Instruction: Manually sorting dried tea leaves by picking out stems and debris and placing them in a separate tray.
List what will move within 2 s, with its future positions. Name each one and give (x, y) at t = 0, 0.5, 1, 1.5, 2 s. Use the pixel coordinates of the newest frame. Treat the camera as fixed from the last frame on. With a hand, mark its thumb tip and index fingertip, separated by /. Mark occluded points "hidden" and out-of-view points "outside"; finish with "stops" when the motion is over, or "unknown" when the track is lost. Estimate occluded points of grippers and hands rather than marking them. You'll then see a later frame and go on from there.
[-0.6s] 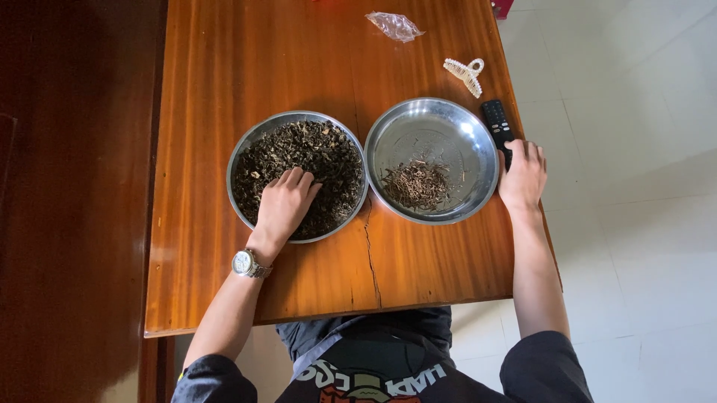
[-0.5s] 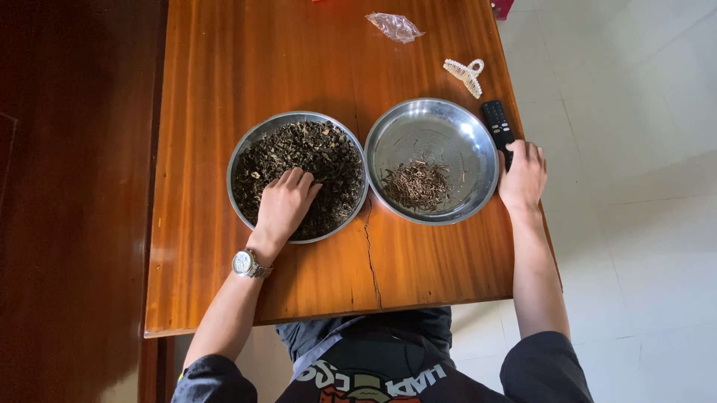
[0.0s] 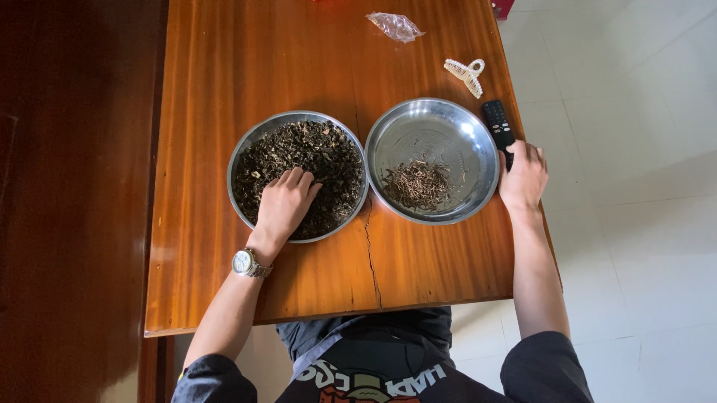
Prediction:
right hand: (499, 152)/(509, 151) (500, 151)/(510, 152) (500, 152)/(511, 151) (504, 156)/(506, 137) (500, 152)/(507, 133)

